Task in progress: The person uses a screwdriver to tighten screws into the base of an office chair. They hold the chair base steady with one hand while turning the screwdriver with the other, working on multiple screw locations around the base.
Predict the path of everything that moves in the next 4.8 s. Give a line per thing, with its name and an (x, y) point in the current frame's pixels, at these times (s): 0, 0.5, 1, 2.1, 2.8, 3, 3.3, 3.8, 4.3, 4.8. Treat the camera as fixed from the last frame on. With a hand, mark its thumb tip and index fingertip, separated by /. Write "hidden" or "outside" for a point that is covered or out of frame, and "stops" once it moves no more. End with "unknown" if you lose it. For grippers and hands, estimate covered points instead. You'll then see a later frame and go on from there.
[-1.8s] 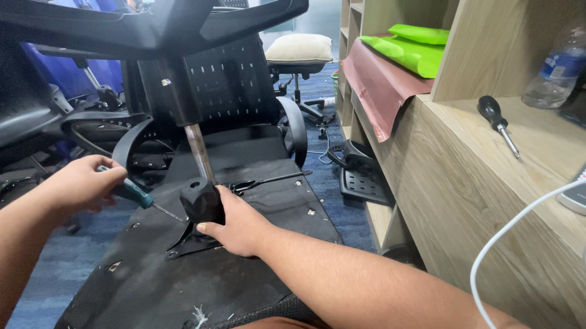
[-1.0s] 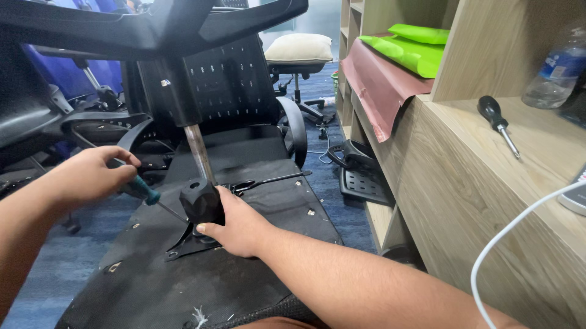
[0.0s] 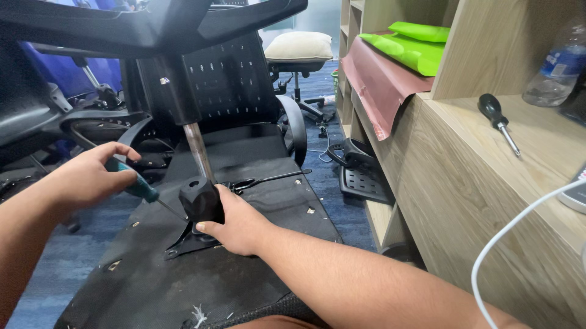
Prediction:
left hand: (135, 176)/(135, 164) (133, 160)/(136, 161) (133, 157)/(119, 180) (133, 161)/(129, 170) (136, 165)/(139, 164) (137, 160)/(129, 170) (134, 161)/(132, 163) (131, 160)/(136, 161) (135, 157)/(140, 154) (136, 160)/(129, 153)
right hand: (199, 228)/(206, 194) (198, 227)/(207, 190) (199, 227)/(209, 193) (205, 233)/(220, 196) (208, 228)/(218, 194) (209, 228)/(219, 194) (216, 221)/(221, 191) (221, 219)/(218, 196) stops

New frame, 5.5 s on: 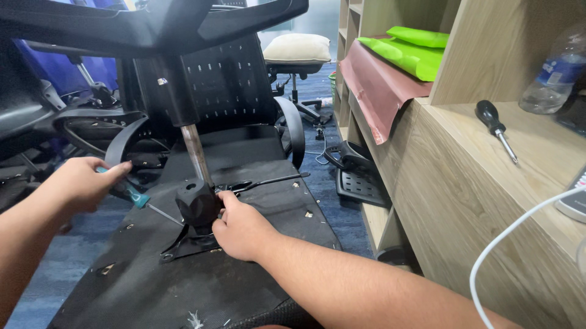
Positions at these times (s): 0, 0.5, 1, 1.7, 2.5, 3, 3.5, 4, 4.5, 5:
teal and grey screwdriver: (136, 196) (142, 189) (161, 180) (179, 130) (252, 176) (274, 167) (270, 173) stops
left hand: (124, 169)/(114, 179) (126, 158)/(128, 161) (157, 154)/(160, 140) (196, 140)/(172, 108) (259, 187)/(251, 156) (271, 221)/(262, 212) outside (226, 292)/(212, 284) (259, 250)/(263, 249) (259, 218)/(255, 176)
right hand: (218, 223)/(218, 195) (218, 224)/(219, 197) (218, 223)/(217, 196) (209, 220)/(214, 187) (267, 167)/(267, 169) (258, 167)/(284, 152) (254, 173)/(274, 159) (255, 174)/(280, 159) (255, 175)/(294, 140) (279, 162)/(303, 140)

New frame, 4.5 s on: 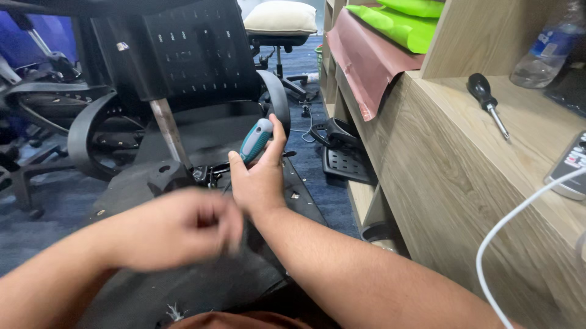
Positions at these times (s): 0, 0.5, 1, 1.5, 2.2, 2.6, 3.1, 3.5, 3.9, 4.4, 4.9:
teal and grey screwdriver: (250, 152) (252, 155) (251, 168) (249, 168) (254, 168) stops
left hand: (235, 238)/(240, 237) (239, 201)/(234, 156) (240, 192)/(243, 179) (237, 191)/(241, 183) (237, 192)/(241, 185) (240, 193)/(242, 188) (241, 193)/(240, 192) (242, 194)/(241, 192) (241, 193)/(239, 193) (241, 193)/(242, 189) (243, 193)/(243, 187)
right hand: (232, 154)/(276, 115) (260, 141)/(286, 115) (257, 140)/(275, 128) (255, 142)/(275, 124) (263, 142)/(279, 136) (265, 146)/(287, 135) (269, 145)/(284, 135) (267, 146)/(285, 133) (267, 144)/(284, 136) (276, 146)/(284, 124) (280, 145)/(289, 125)

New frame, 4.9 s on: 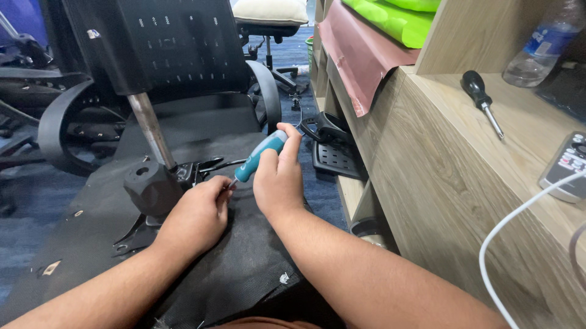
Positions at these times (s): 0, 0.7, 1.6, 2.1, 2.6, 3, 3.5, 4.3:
right hand: (270, 144)/(280, 123) (270, 144)/(280, 123) (248, 147)/(278, 123) (255, 146)/(279, 130) (252, 150)/(277, 129) (253, 143)/(276, 136) (259, 144)/(276, 127) (260, 143)/(279, 136)

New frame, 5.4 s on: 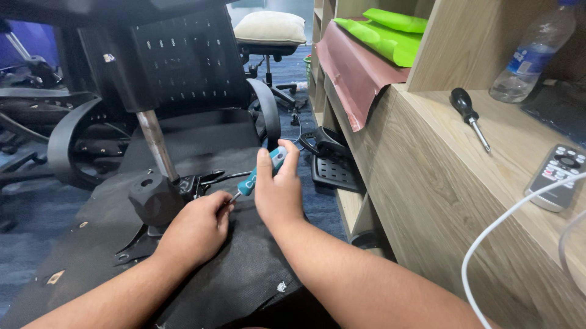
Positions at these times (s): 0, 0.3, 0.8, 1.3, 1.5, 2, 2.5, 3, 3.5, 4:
right hand: (263, 155)/(280, 143) (267, 165)/(278, 142) (254, 160)/(282, 146) (264, 162)/(278, 136) (258, 158)/(279, 148) (265, 163)/(279, 148) (269, 158)/(283, 150) (265, 153)/(281, 150) (274, 164)/(279, 141) (273, 161)/(280, 158)

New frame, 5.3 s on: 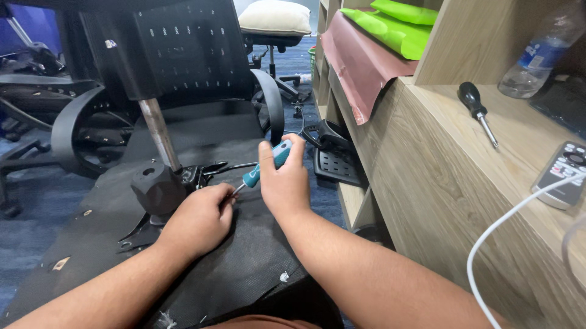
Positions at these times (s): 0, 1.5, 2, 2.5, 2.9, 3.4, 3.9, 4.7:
right hand: (266, 149)/(284, 140) (272, 151)/(281, 136) (274, 146)/(282, 149) (270, 155)/(286, 145) (270, 153)/(288, 146) (274, 158)/(286, 136) (277, 157)/(285, 134) (270, 158)/(283, 142)

